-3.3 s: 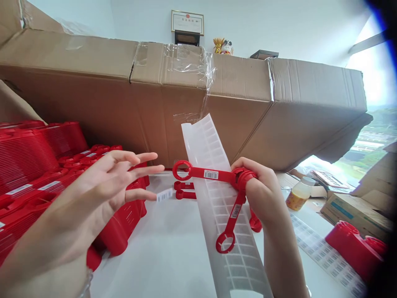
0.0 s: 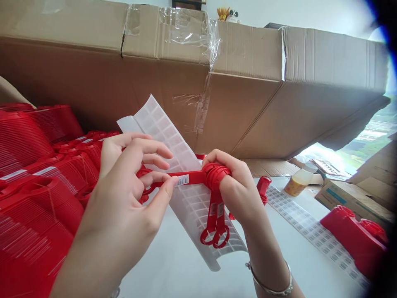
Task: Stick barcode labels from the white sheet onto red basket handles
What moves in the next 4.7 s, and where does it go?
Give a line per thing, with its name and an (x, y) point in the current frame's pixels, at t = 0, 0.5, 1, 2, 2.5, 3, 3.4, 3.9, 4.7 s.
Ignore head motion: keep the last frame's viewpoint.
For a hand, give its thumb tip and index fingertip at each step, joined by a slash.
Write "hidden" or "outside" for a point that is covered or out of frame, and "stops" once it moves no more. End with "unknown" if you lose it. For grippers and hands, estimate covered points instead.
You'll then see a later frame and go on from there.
bunch of red basket handles: (210, 176) (210, 176) (211, 176) (221, 161) (217, 161) (219, 165) (219, 175) (211, 179) (219, 174)
white barcode label sheet: (185, 186) (185, 188) (191, 188) (194, 168) (192, 175) (186, 159) (193, 194) (186, 198) (189, 183)
small barcode label: (182, 180) (180, 180) (183, 173) (196, 157) (199, 159) hidden hidden hidden hidden
left hand: (177, 178)/(174, 162) (176, 180)/(175, 164) (177, 168)/(163, 157) (166, 140)/(152, 143) (163, 149)/(156, 144) unknown
right hand: (210, 173)/(208, 178) (210, 175)/(207, 179) (213, 174)/(211, 179) (220, 162)/(219, 163) (212, 163)/(212, 161) (216, 166)/(216, 165) (219, 176)/(213, 175) (211, 179)/(203, 178) (218, 179)/(192, 159)

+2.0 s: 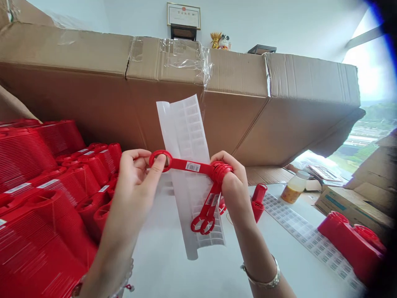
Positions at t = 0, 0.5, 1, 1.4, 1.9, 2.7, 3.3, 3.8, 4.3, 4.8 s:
bunch of red basket handles: (215, 171) (212, 171) (214, 175) (214, 184) (206, 188) (214, 183) (216, 182) (215, 183) (212, 185) (211, 188)
white barcode label sheet: (191, 178) (189, 185) (184, 169) (190, 203) (184, 207) (186, 193) (199, 176) (197, 190) (204, 205) (202, 199)
left hand: (165, 153)/(153, 156) (163, 162)/(156, 157) unknown
right hand: (214, 172)/(213, 173) (208, 172)/(208, 171) (211, 175)/(212, 175) (214, 185)/(208, 184) (207, 188)/(200, 188) (213, 188)/(189, 170) (215, 182)/(192, 164) (215, 184)/(191, 164) (213, 185)/(188, 170) (214, 186)/(187, 169)

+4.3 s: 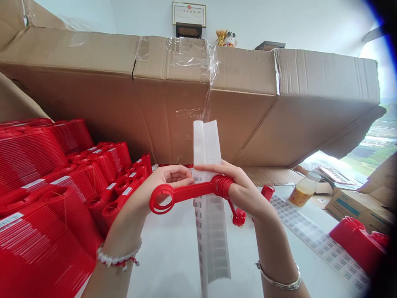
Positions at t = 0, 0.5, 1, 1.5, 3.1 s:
white barcode label sheet: (210, 205) (208, 199) (205, 204) (210, 177) (212, 187)
small barcode label: hidden (189, 171) (188, 165) (186, 223) (185, 221)
left hand: (198, 180)/(194, 183) (194, 176)/(188, 172) (193, 177)/(181, 170) (191, 172)/(184, 184) (194, 176)/(191, 189)
right hand: (219, 185)/(194, 169) (220, 186)/(193, 168) (221, 185)/(196, 165) (222, 179)/(198, 162) (225, 180)/(200, 164)

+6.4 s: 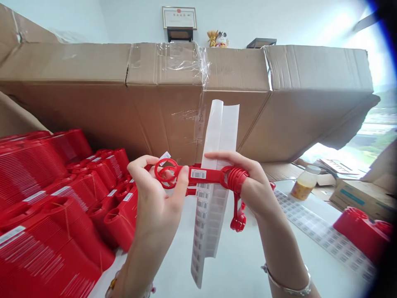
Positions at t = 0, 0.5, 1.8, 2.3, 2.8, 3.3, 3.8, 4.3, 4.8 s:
bunch of red basket handles: (230, 177) (226, 179) (227, 183) (225, 189) (224, 189) (224, 189) (224, 189) (217, 186) (217, 184)
white barcode label sheet: (214, 187) (211, 190) (213, 185) (211, 187) (211, 187) (210, 188) (212, 183) (212, 161) (214, 162)
small barcode label: (164, 157) (145, 159) (185, 182) (193, 188) (193, 188) (193, 190) (194, 188) (190, 182) (187, 178)
small barcode label: (198, 174) (194, 174) (211, 209) (208, 218) (208, 219) (208, 220) (209, 219) (199, 211) (197, 206)
left hand: (187, 169)/(161, 167) (175, 165)/(137, 165) (184, 174)/(178, 173) (190, 180)/(187, 181) (192, 180)/(189, 183) (192, 181)/(189, 185) (195, 182)/(190, 184) (188, 170)/(163, 164) (199, 176)/(162, 161)
right hand: (225, 176)/(205, 158) (220, 175)/(201, 160) (227, 179)/(206, 159) (225, 186)/(200, 165) (225, 188)/(200, 167) (224, 187)/(199, 168) (227, 189)/(199, 168) (218, 184)/(196, 162) (218, 181)/(198, 159)

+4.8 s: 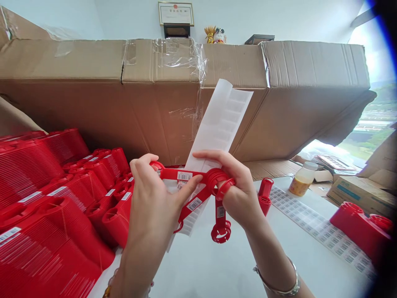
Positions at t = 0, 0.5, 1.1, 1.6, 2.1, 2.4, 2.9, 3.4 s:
bunch of red basket handles: (215, 181) (229, 174) (225, 186) (218, 182) (221, 180) stops
white barcode label sheet: (211, 159) (209, 182) (205, 187) (207, 166) (206, 171) (208, 170) (209, 170) (213, 163)
small barcode label: (184, 176) (203, 179) (220, 217) (209, 204) (204, 203) stops
small barcode label: hidden hidden (191, 186) (194, 187) (194, 175) stops
right hand: (215, 178)/(195, 156) (223, 173)/(209, 148) (220, 186)/(200, 159) (224, 184)/(195, 157) (222, 176)/(200, 150) (221, 174)/(203, 149) (223, 176)/(204, 149) (225, 178)/(204, 149)

